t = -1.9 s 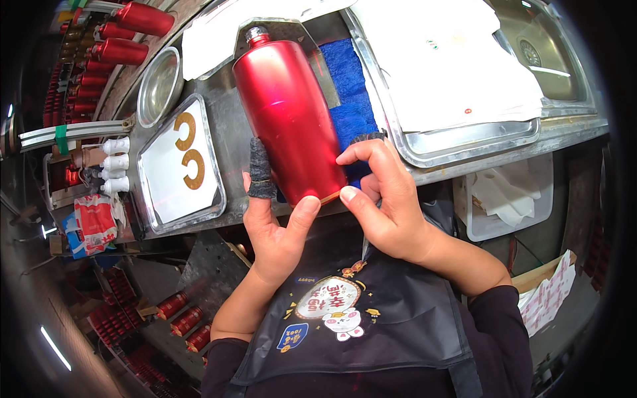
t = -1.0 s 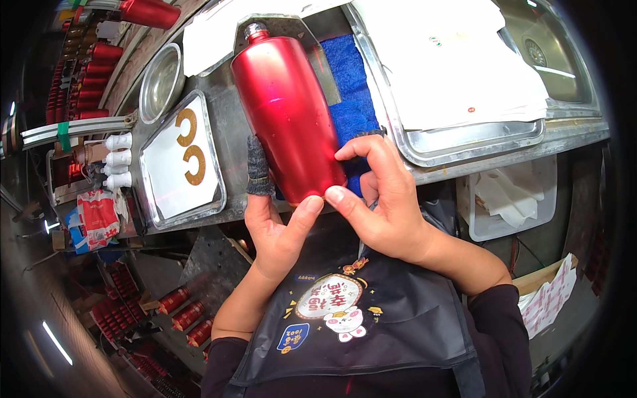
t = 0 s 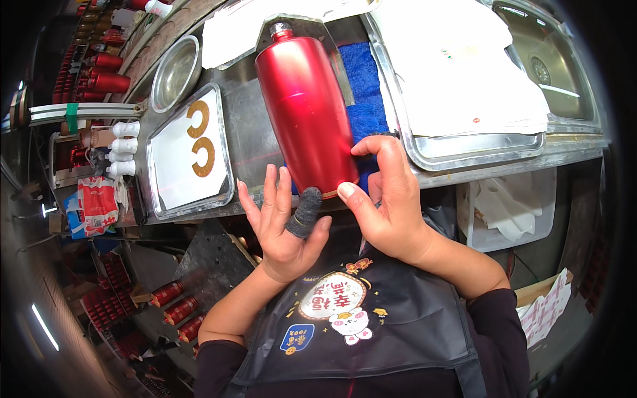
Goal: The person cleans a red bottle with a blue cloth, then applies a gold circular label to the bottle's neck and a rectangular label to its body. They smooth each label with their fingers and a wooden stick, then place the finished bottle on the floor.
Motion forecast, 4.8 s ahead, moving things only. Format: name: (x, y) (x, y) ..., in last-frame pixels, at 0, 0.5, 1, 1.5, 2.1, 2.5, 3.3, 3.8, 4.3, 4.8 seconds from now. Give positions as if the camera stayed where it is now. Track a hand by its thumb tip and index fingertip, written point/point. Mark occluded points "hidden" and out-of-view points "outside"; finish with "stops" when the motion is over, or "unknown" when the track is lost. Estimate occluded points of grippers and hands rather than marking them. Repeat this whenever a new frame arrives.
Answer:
red bottle with gold shoulder: (305, 115) (300, 115) (300, 105) (307, 115) (321, 109) (319, 108) (323, 113) (329, 117) (328, 106) (316, 110)
gold lettered body decal: hidden hidden (455, 55) (455, 55) (455, 55) (455, 55) (464, 27) (472, 17) (447, 26) (327, 105)
dark blue scraper: (363, 241) (364, 238) (391, 233) (379, 258) hidden hidden (512, 55) (507, 50) (541, 69) (409, 54)
left hand: (323, 219)/(314, 193) (317, 209)/(316, 193) (337, 199)/(353, 171) (344, 185)/(284, 126) (345, 183)/(319, 136) (338, 178)/(305, 132) (348, 187)/(316, 139) (360, 195)/(329, 144) (359, 192)/(309, 120) (336, 155)/(274, 93)
right hand: (348, 186)/(359, 150) (350, 181)/(350, 154) (388, 185)/(376, 164) (375, 209)/(362, 189) (384, 220)/(358, 203) (355, 205)/(347, 181) (488, 17)/(498, 19) (496, 10)/(499, 10) outside (303, 50)/(311, 36)

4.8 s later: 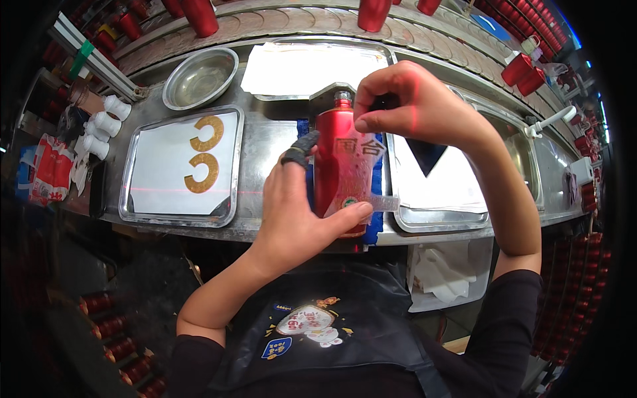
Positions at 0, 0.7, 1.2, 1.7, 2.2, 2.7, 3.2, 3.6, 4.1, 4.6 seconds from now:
gold lettered body decal: (356, 169) (347, 169) (346, 172) stops
dark blue scraper: (426, 154) hidden hidden hidden hidden hidden hidden hidden (397, 230) hidden
left hand: (346, 206)/(313, 144) (342, 213)/(342, 148) (344, 205)/(347, 146) (346, 200)/(352, 145) (342, 197)/(336, 124) (331, 204)/(308, 137) (331, 222)/(313, 142) (335, 222)/(334, 155) (332, 214)/(328, 150) (335, 221)/(335, 155)
right hand: (362, 126)/(367, 118) (360, 218)/(367, 153) (359, 216)/(361, 153) (356, 214)/(352, 158) (359, 216)/(362, 145) (362, 213)/(367, 132) (365, 212)/(364, 142) (357, 221)/(352, 154) (357, 219)/(353, 152) (351, 216)/(352, 145)

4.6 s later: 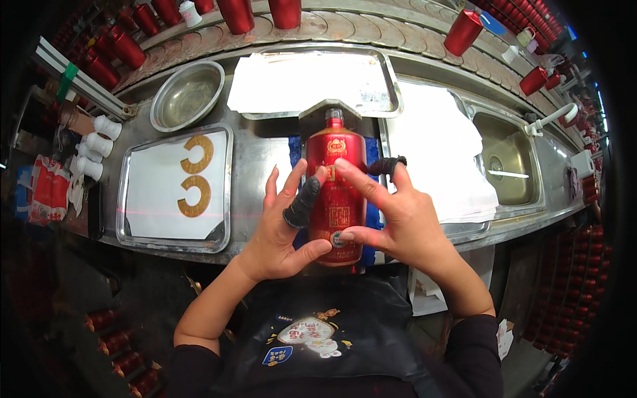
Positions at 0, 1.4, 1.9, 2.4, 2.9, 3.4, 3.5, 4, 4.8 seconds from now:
gold lettered body decal: (337, 200) (340, 203) (340, 200) (338, 198) (341, 198) (344, 203) (342, 224) (340, 202) (338, 197)
dark blue scraper: hidden hidden hidden hidden (432, 177) (350, 156) (355, 158) (377, 170) (347, 224)
left hand: (330, 247)/(327, 180) (333, 254)/(331, 184) (321, 248)/(311, 180) (326, 247)/(323, 185) (329, 257)/(292, 176) (333, 262)/(299, 186) (331, 262)/(301, 184) (331, 260)/(298, 181) (301, 257)/(287, 191)
right hand: (347, 241)/(345, 168) (342, 241)/(345, 169) (355, 242)/(351, 182) (351, 252)/(353, 182) (440, 160)/(430, 150) (337, 163)/(329, 140) (326, 200)/(304, 175) (369, 167)/(379, 146) (352, 252)/(353, 239)

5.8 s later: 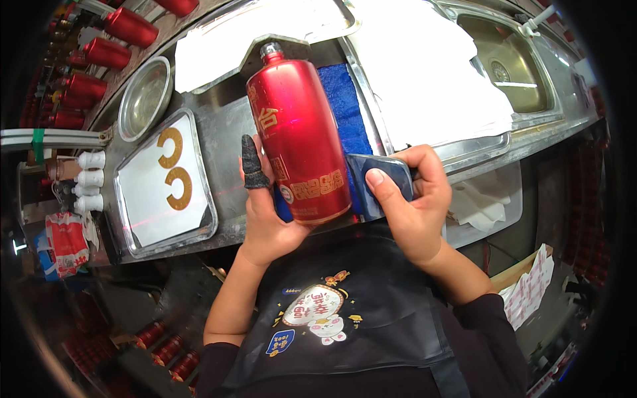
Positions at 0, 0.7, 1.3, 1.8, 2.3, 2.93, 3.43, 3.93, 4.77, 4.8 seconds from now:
red bottle with gold shoulder: (298, 137) (307, 134) (331, 120) (332, 121) (331, 124) (321, 132) (311, 137) (304, 141) (355, 90) (358, 90)
gold lettered body decal: (276, 152) (328, 135) (334, 121) (331, 147) (333, 132) (329, 129) (301, 150) (285, 153) (342, 99) (345, 99)
dark blue scraper: (378, 185) (335, 218) (350, 167) (283, 126) (348, 227) (307, 171) (317, 152) (380, 172) hidden hidden
left hand: (331, 213)/(266, 140) (333, 197)/(264, 140) (338, 205)/(308, 168) (336, 196)/(275, 155) (330, 202)/(274, 159) (348, 211)/(291, 148) (335, 213)/(283, 146) (330, 217)/(275, 147) (288, 28)/(288, 39) (290, 25)/(289, 35)
right hand: (370, 177)/(383, 173) (331, 222)/(323, 210) (355, 175)/(347, 159) (278, 126)/(270, 119) (355, 232)/(339, 239) (324, 153)/(291, 155) (313, 163)/(303, 153) (372, 179)/(383, 177) (380, 141)/(376, 100) (370, 162)/(372, 110)

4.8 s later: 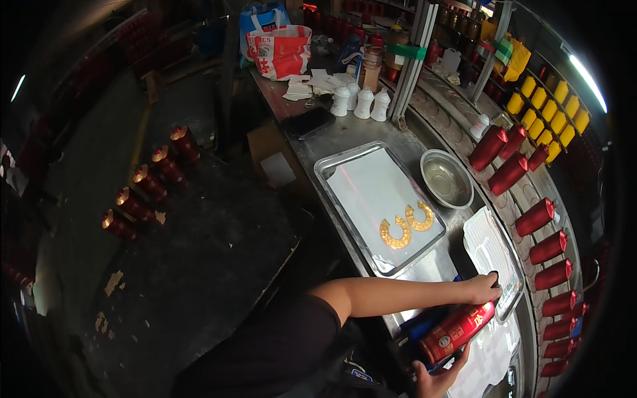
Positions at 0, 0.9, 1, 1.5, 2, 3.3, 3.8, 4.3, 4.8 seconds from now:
red bottle with gold shoulder: (457, 333) (128, 255) (117, 253) (115, 248) (112, 244) stops
plain red bottle: hidden hidden hidden hidden hidden (516, 183) (466, 294) (447, 309) (439, 284)
dark blue scraper: hidden hidden hidden hidden (475, 322) hidden hidden hidden (410, 362)
left hand: (500, 292)/(491, 287) (107, 241)/(103, 250) (98, 239)/(94, 246) (96, 235)/(90, 238) (346, 163)/(333, 161) (532, 175)/(522, 144) (487, 231)/(477, 239) (458, 252)/(457, 267) (449, 236)/(453, 250)
right hand: (430, 361)/(458, 350) (397, 300)/(400, 248) (410, 291)/(414, 244) (411, 290)/(419, 274) (481, 303)/(480, 293) (493, 366)/(486, 366) (467, 323)/(472, 304) (452, 322)/(453, 293) (437, 328)/(463, 300)

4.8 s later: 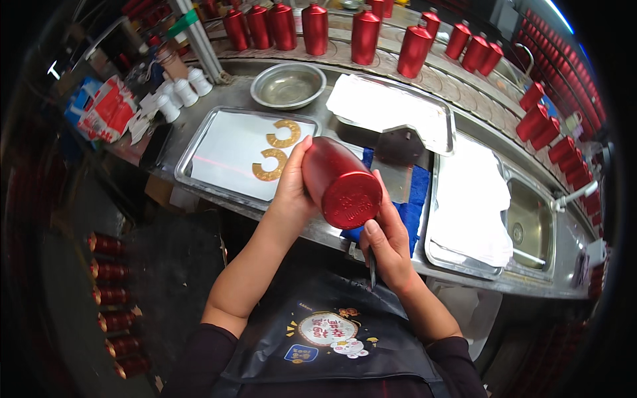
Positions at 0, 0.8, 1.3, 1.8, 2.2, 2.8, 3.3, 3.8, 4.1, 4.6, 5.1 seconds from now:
plain red bottle: (338, 181) (350, 183) (358, 162) (349, 167) (347, 168) (352, 176) (320, 174) (344, 174) stops
dark blue scraper: (372, 269) hidden hidden hidden (521, 223) (564, 346) (470, 336) (465, 264) (441, 247) (441, 250) (430, 252)
white backing paper sheet: (470, 199) (470, 199) (470, 199) (476, 195) (494, 191) (537, 320) (450, 328) hidden hidden hidden hidden
gold C-shaped neck decal: (284, 133) (284, 133) (284, 133) (284, 133) (284, 133) (284, 133) (284, 133) (284, 133) (284, 133) (253, 137) (228, 128)
left hand: (308, 135)/(327, 143) (343, 134)/(343, 137) (358, 198)/(352, 132) (337, 214)/(325, 137) (331, 217)/(320, 142) (325, 207)/(316, 136) (295, 195)/(290, 139) (299, 198)/(287, 136) (270, 162)/(252, 143) (239, 140)/(218, 128) (220, 128)/(208, 123)
right hand: (366, 222)/(376, 176) (352, 248)/(375, 189) (433, 238)/(439, 220) (444, 246)/(445, 236) (539, 189)/(538, 192) unknown

